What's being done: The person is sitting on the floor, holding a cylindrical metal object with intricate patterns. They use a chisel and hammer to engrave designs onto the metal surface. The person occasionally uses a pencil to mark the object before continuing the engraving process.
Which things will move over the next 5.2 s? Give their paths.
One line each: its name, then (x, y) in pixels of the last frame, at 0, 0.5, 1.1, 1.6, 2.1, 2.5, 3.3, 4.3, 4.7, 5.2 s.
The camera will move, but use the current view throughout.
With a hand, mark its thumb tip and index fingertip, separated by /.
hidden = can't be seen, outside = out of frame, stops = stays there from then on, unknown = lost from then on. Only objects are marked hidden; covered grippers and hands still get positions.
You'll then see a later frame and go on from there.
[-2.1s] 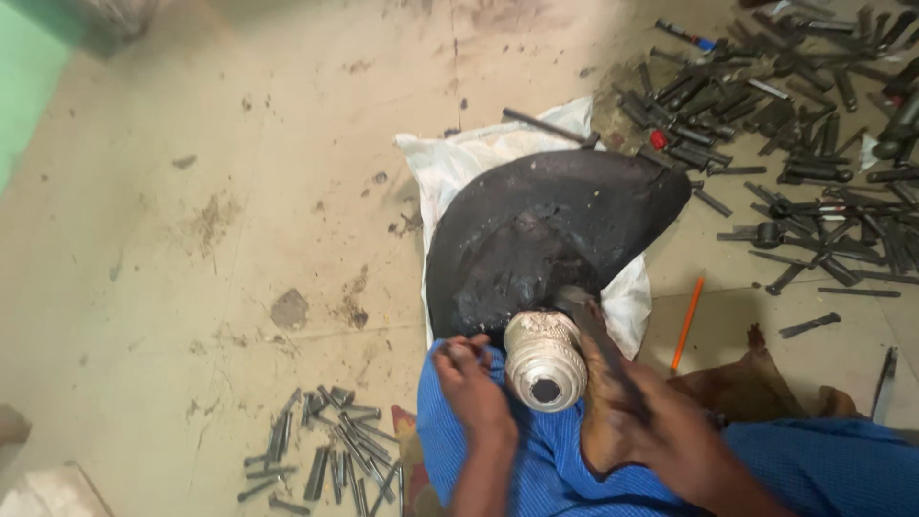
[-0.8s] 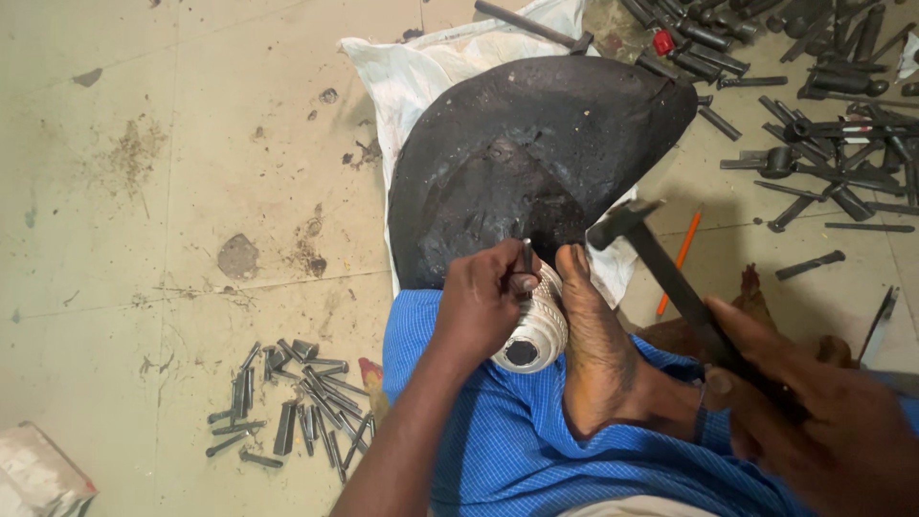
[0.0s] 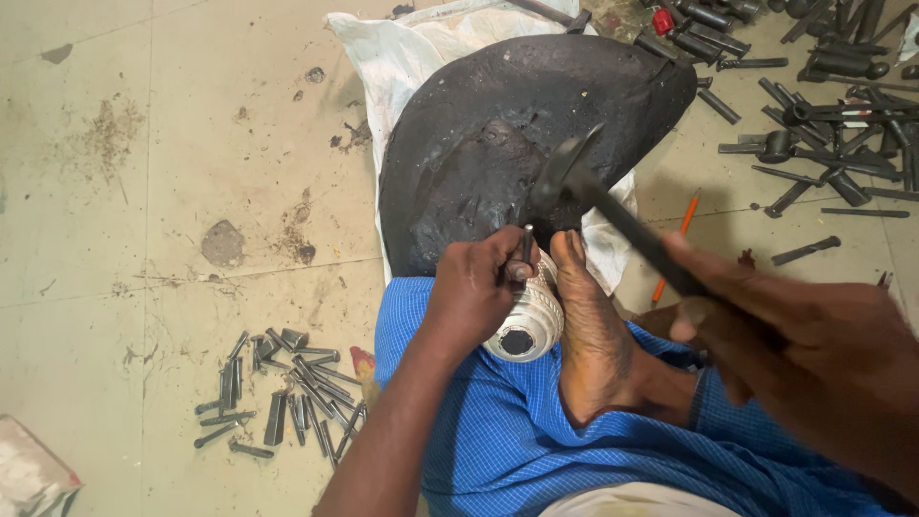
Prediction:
dark-handled metal hammer: (632, 233) (660, 173) (708, 193) (652, 261) (629, 296) (675, 315) (649, 226) (723, 195) (630, 281) (624, 304)
slim steel chisel: (526, 248) (530, 251) (527, 262) (534, 274) (541, 284) (547, 290) (522, 248) (534, 260) (532, 274) (537, 281)
left hand: (520, 262)/(521, 254) (524, 268)/(518, 259) (513, 280)/(520, 262) (517, 296)/(532, 262) (523, 311)/(541, 269) (526, 313)/(544, 275) (522, 262)/(519, 256) (516, 277)/(526, 256) (515, 297)/(529, 259) (522, 306)/(535, 271)
right hand: (687, 316)/(678, 240) (721, 316)/(694, 262) (718, 335)/(703, 249) (710, 380)/(700, 306) (701, 414)/(685, 338) (723, 413)/(719, 353) (725, 333)/(724, 268) (727, 371)/(711, 310) (709, 384)/(703, 325) (704, 408)/(704, 350)

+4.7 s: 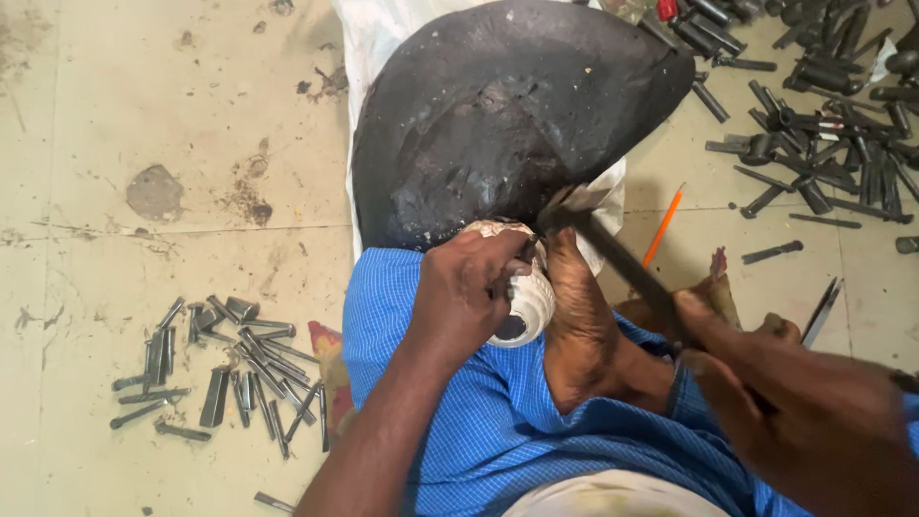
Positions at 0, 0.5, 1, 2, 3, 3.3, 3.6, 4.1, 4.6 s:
dark-handled metal hammer: (625, 266) (616, 289) (659, 260) (770, 83) (603, 269) (609, 277) (648, 286) (671, 255) (602, 205)
slim steel chisel: (527, 251) (532, 259) (489, 234) (513, 227) (515, 251) (519, 257) (524, 261) (478, 242) (503, 223)
left hand: (506, 275)/(527, 234) (511, 284)/(532, 247) (495, 242)/(497, 233) (509, 236)/(509, 229) (499, 272)/(514, 239) (502, 282)/(518, 243) (506, 290)/(519, 250) (483, 246)/(492, 236) (497, 239)/(504, 225)
right hand: (695, 372)/(693, 314) (688, 395)/(694, 339) (709, 357)/(709, 294) (560, 218)/(507, 230) (702, 360)/(694, 303) (711, 388)/(700, 324) (696, 391)/(691, 328) (713, 347)/(717, 288) (692, 270)/(678, 207)

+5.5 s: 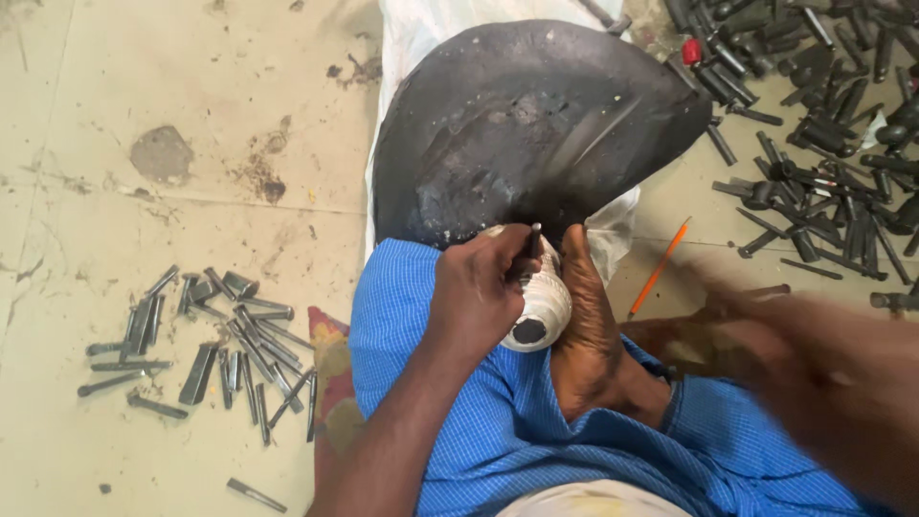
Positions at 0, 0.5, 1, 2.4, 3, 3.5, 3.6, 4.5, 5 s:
dark-handled metal hammer: (678, 245) (705, 256) (689, 309) (693, 73) (681, 173) (645, 263) (693, 247) (594, 220) (645, 100)
slim steel chisel: (533, 244) (534, 263) (542, 270) (529, 229) (529, 246) (533, 259) (535, 262) (523, 234) (523, 230)
left hand: (517, 266)/(528, 238) (519, 287)/(531, 258) (524, 291)/(542, 256) (525, 246)/(526, 238) (515, 269)/(527, 239) (529, 275)/(532, 250) (526, 280)/(534, 251) (524, 242)/(524, 232) (520, 245)/(523, 232)
right hand: (730, 323)/(716, 266) (737, 371)/(737, 312) (722, 411)/(714, 345) (751, 260)/(717, 203) (760, 304)/(741, 245) (779, 360)/(777, 370) (768, 379)/(771, 365) (593, 243)/(568, 211) (591, 240)/(547, 241)

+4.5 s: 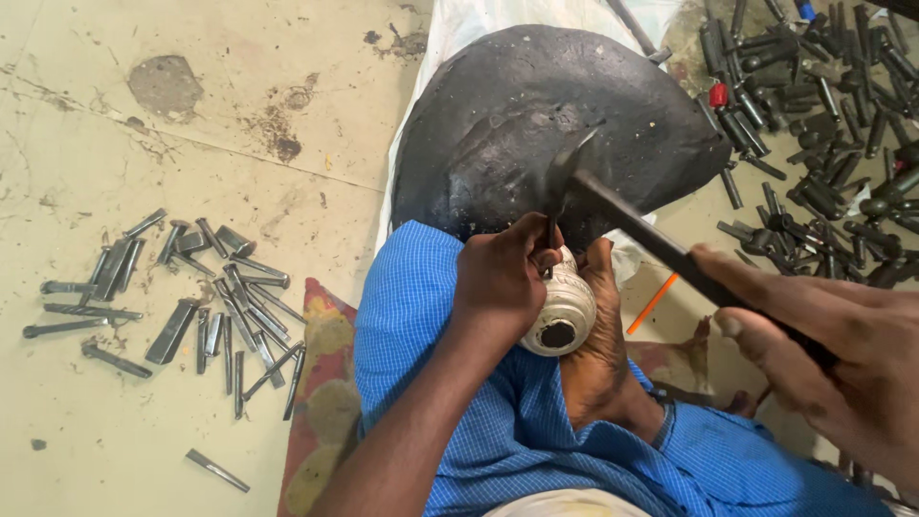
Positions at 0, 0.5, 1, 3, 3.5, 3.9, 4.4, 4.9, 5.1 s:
dark-handled metal hammer: (646, 236) (693, 131) (646, 261) (647, 234) (768, 52) (736, 140) (706, 225) (672, 281) (747, 275)
slim steel chisel: (550, 238) (552, 235) (555, 249) (552, 239) (555, 236) (556, 244) (558, 252) (561, 265) (568, 264)
left hand: (550, 247)/(552, 237) (546, 249)/(551, 237) (541, 263)/(554, 247) (546, 255)/(553, 238) (537, 255)/(548, 238) (543, 261)/(550, 246) (537, 274)/(552, 249) (548, 286)/(565, 251) (548, 290)/(564, 263)
right hand: (646, 259)/(617, 223) (611, 256)/(569, 250) (690, 294)/(671, 256) (588, 244)/(545, 220) (609, 269)/(575, 248) (572, 238)/(539, 206) (811, 350)/(809, 295) (792, 354)/(792, 303) (803, 363)/(806, 309)

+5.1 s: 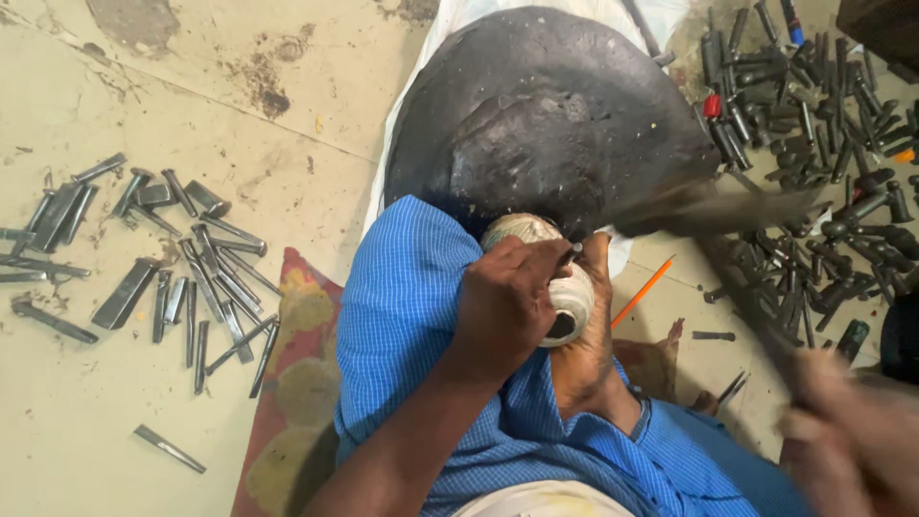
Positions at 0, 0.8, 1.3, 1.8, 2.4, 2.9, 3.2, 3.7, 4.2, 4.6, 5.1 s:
dark-handled metal hammer: (732, 280) (637, 243) (649, 247) (662, 251) (657, 273) (652, 297) (842, 209) (646, 183) (675, 174) (828, 35) (687, 264)
slim steel chisel: (567, 254) (539, 233) (542, 230) (546, 243) (553, 253) (554, 264) (504, 240) (534, 231) (535, 234) (538, 246) (544, 261)
left hand: (544, 279)/(565, 253) (536, 238)/(545, 222) (522, 252)/(543, 232) (532, 262)/(547, 240) (538, 274)/(559, 238) (544, 280)/(561, 254) (508, 245)/(521, 235) (520, 250)/(539, 230) (523, 252)/(538, 230) (521, 266)/(541, 236) (531, 276)/(547, 248)
right hand: (777, 367)/(783, 317) (735, 291)/(736, 235) (628, 275)/(609, 249) (715, 301)/(713, 260) (781, 366)/(775, 332) (762, 389)/(754, 343) (814, 362)/(823, 303) (778, 323)/(772, 256) (644, 266)/(636, 231) (593, 262)/(569, 241) (754, 322)/(763, 308)

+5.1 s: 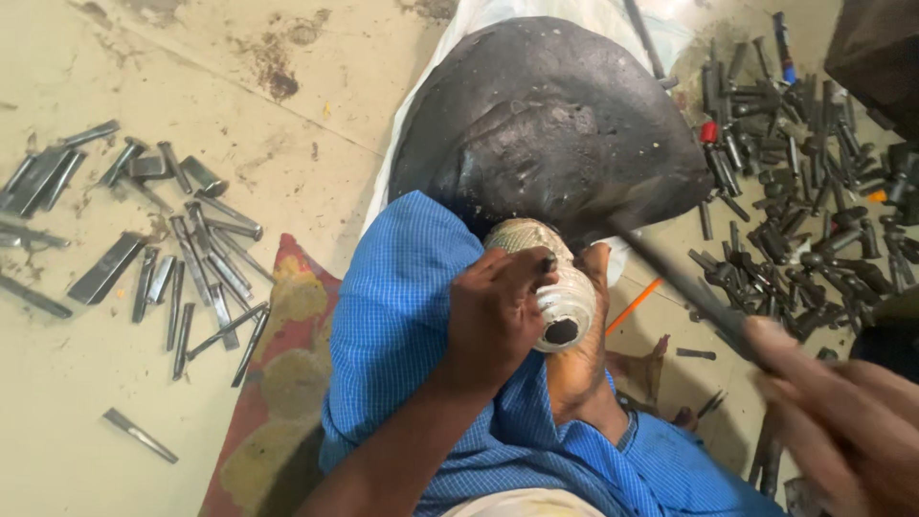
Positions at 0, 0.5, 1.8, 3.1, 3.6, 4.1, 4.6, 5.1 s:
dark-handled metal hammer: (678, 281) (853, 260) hidden (785, 282) (813, 273) (888, 165) (770, 250) (647, 234)
slim steel chisel: (546, 267) (550, 269) (533, 237) (541, 269) (504, 251) (534, 268) (508, 254) (533, 244)
left hand: (531, 282)/(551, 254) (533, 294)/(551, 257) (532, 251)/(534, 239) (530, 279)/(543, 260) (509, 264)/(523, 252) (525, 275)/(539, 256) (524, 258)/(526, 250) (536, 251)/(535, 242)
right hand: (739, 341)/(747, 329) (598, 260)/(549, 257) (560, 292)/(563, 243) (823, 373)/(813, 362) (876, 372)/(828, 402) (819, 382)/(826, 340) (818, 375)/(824, 331) (758, 321)/(766, 264)

